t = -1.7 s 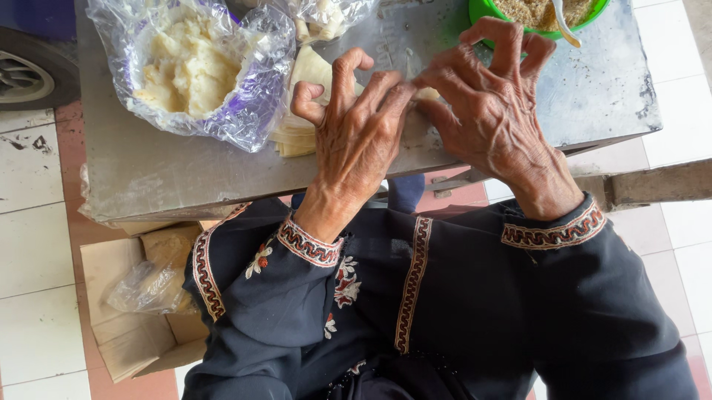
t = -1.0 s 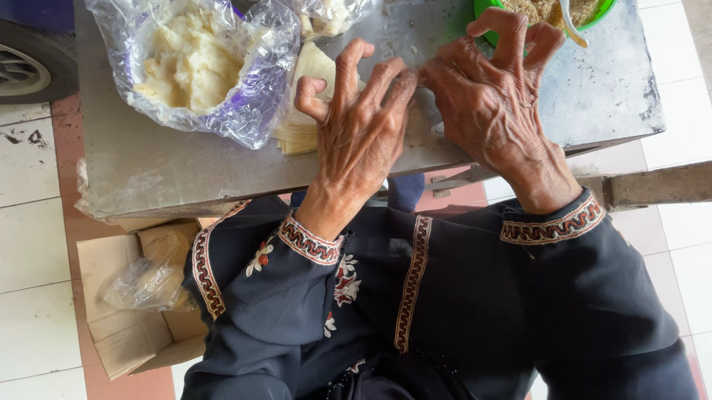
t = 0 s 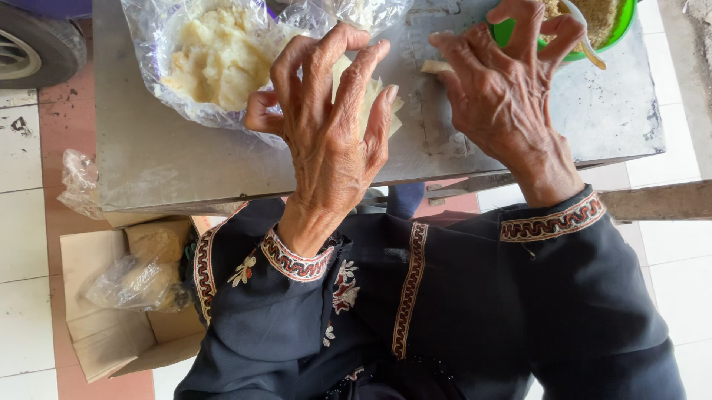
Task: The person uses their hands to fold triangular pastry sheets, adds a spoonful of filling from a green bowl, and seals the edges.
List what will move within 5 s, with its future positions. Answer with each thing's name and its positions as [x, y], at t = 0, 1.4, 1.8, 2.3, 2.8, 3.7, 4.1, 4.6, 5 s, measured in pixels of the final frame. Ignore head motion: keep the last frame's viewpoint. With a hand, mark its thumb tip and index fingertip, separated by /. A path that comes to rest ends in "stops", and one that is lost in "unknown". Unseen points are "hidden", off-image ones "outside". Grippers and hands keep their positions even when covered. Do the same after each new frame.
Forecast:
triangular pastry sheet: hidden [356, 118] [364, 117] [439, 97] [422, 110] [446, 127] [408, 157] [435, 131] [444, 126]
left hand: [393, 94]/[380, 44] [318, 124]/[323, 78] [349, 121]/[352, 85] [396, 153]/[365, 70] [397, 132]/[402, 116] [402, 137]/[403, 120] [389, 137]/[392, 120] [410, 110]/[413, 100] [430, 120]/[423, 81]
right hand: [455, 78]/[447, 58] outside [387, 120]/[389, 108] [468, 95]/[459, 100] [458, 125]/[444, 117] [468, 136]/[475, 123] [429, 175]/[433, 172] [474, 146]/[483, 127] [472, 126]/[486, 109]

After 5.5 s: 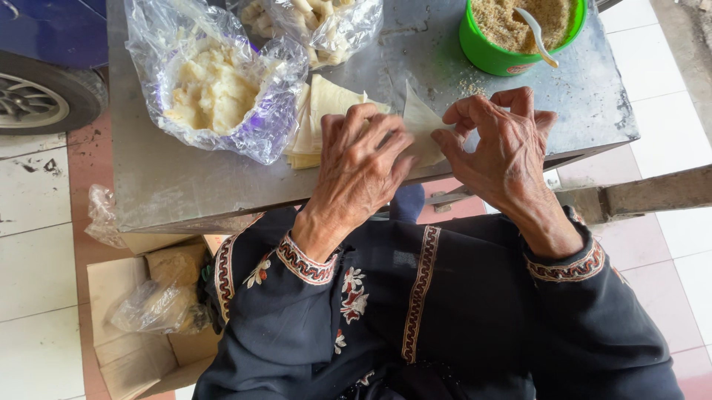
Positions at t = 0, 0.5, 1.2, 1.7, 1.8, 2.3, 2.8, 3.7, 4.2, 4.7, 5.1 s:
left hand: [410, 160]/[408, 139] [396, 166]/[385, 157] [404, 158]/[388, 176] [402, 163]/[399, 152] [403, 164]/[400, 152] [397, 163]/[397, 159] [399, 162]/[401, 160] [393, 165]/[393, 156] [397, 168]/[391, 155] [400, 172]/[396, 151] [400, 173]/[397, 152]
right hand: [439, 139]/[453, 120] [318, 111]/[299, 98] [267, 121]/[247, 115] [437, 107]/[416, 92] [442, 113]/[416, 96] [441, 130]/[411, 113] [446, 129]/[410, 109] [436, 142]/[407, 130] [452, 141]/[432, 129] [513, 74]/[532, 44] outside/[566, 11]

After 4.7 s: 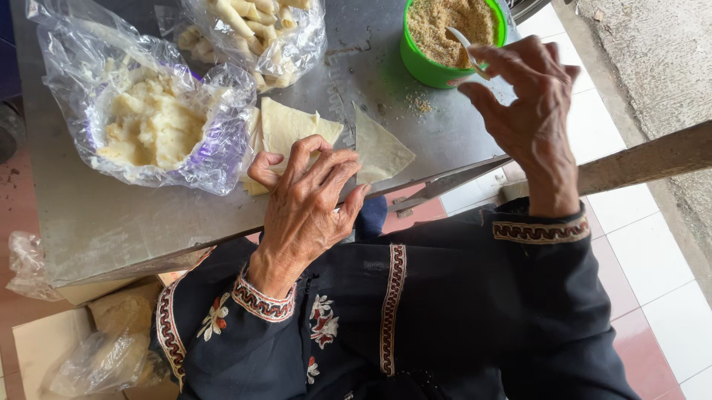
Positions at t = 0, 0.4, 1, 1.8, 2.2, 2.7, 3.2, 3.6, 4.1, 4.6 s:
white plastic spoon: [467, 49] [483, 38] [509, 44] [418, 145] [433, 130] [469, 55] [471, 77] stops
left hand: [361, 190]/[355, 169] [362, 191]/[356, 171] [367, 197]/[363, 178] [369, 200]/[355, 174] [369, 196]/[355, 172] [368, 198]/[361, 176] [372, 188]/[367, 159] [372, 191]/[370, 155] [371, 186]/[373, 150] [370, 184]/[374, 175]
right hand: [462, 87]/[476, 58] [519, 13]/[503, 26] [567, 34]/[548, 48] [453, 128]/[441, 133] [480, 123]/[467, 129] [477, 66]/[475, 51] [458, 127]/[452, 122] [414, 168]/[424, 154] [411, 160]/[414, 153] [407, 163]/[411, 153]

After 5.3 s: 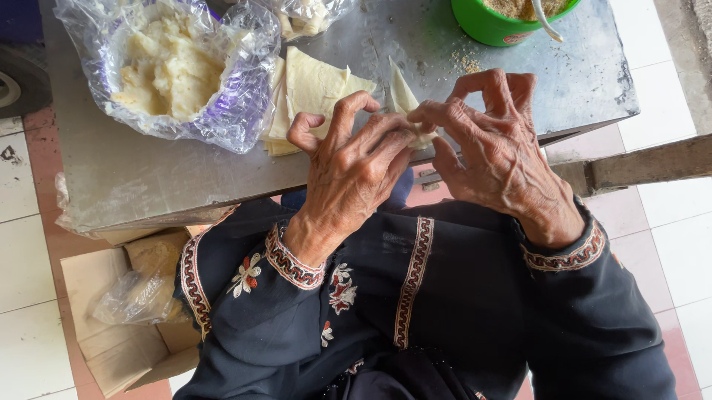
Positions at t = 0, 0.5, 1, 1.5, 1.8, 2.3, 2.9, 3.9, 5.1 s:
triangular pastry sheet: [408, 109] [410, 108] [408, 101] [404, 98] [405, 98] [404, 93] [398, 86] [398, 91] [399, 94]
left hand: [407, 149]/[415, 134] [408, 138]/[409, 130] [420, 147]/[408, 128] [402, 120]/[407, 106] [394, 115]/[398, 109] [408, 130]/[400, 113] [398, 120]/[398, 109] [393, 119]/[392, 114] [378, 114]/[385, 101]
right hand: [437, 138]/[416, 114] [425, 163]/[422, 115] [425, 133]/[417, 120] [409, 114]/[418, 99] [411, 114]/[416, 98] [416, 120]/[413, 112] [408, 109]/[411, 94] [414, 107]/[412, 102] [420, 107]/[409, 94]

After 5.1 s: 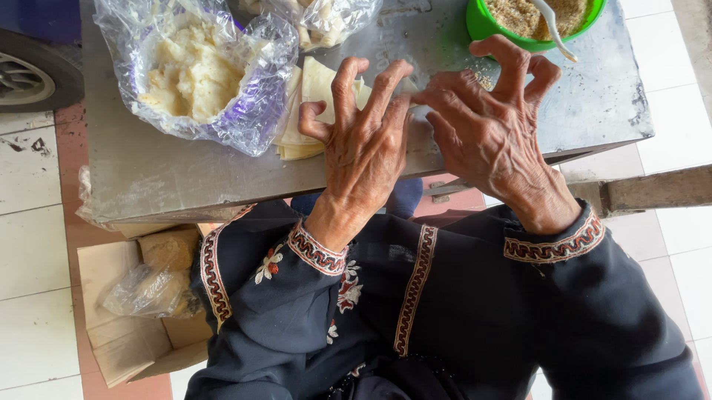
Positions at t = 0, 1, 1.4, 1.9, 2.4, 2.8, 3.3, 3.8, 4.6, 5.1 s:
triangular pastry sheet: [414, 100] [411, 73] [410, 63] [399, 55] hidden hidden hidden hidden hidden hidden
triangular pastry sheet: hidden hidden hidden hidden [300, 98] [323, 97] [327, 79] [333, 94] [448, 63] [378, 121]
left hand: [393, 118]/[400, 107] [384, 113]/[398, 64] [362, 108]/[366, 63] [360, 103]/[350, 62] [272, 98]/[219, 72] [333, 114]/[303, 70] [378, 119]/[291, 39] [380, 124]/[306, 48] [307, 106]/[302, 56] [361, 113]/[364, 112]
right hand: [433, 114]/[423, 100] [417, 98]/[418, 70] [443, 88]/[417, 47] [402, 60]/[409, 54] [340, 2]/outside [357, 94]/[358, 83] [364, 73]/[362, 59] [374, 57]/[376, 63] [511, 5]/[472, 15] [418, 78]/[396, 85]

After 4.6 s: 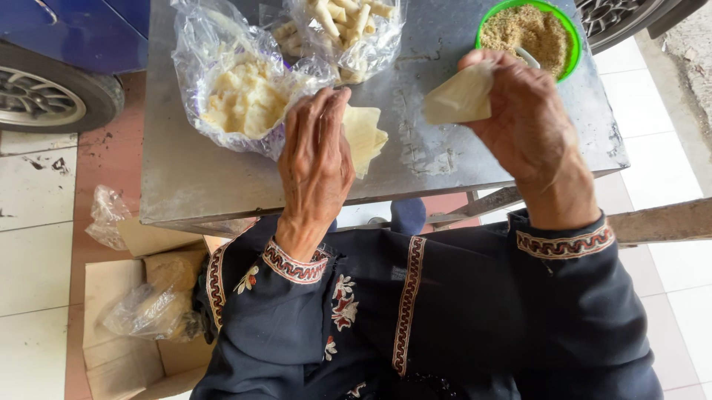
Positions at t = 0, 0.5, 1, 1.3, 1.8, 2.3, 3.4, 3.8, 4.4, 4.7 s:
triangular pastry sheet: [459, 97] [401, 140] [414, 139] [422, 140] [420, 144] [427, 143] [430, 154] [425, 151] [403, 134] [406, 141]
left hand: [337, 129]/[340, 88] [382, 136]/[384, 137] [394, 148]/[394, 134] [404, 156]/[401, 137] [407, 153]/[400, 148] [411, 157]/[393, 161] [416, 162]/[398, 160] [411, 156]/[396, 152] [399, 149]/[413, 155] [396, 155]/[401, 140]
right hand: [506, 59]/[476, 65] [431, 111]/[413, 116] [431, 138]/[432, 125] [443, 132]/[447, 109] [437, 145]/[431, 118] [449, 129]/[445, 119] [452, 140]/[448, 128] [449, 151]/[444, 125] [431, 159]/[424, 154] [442, 156]/[442, 147]

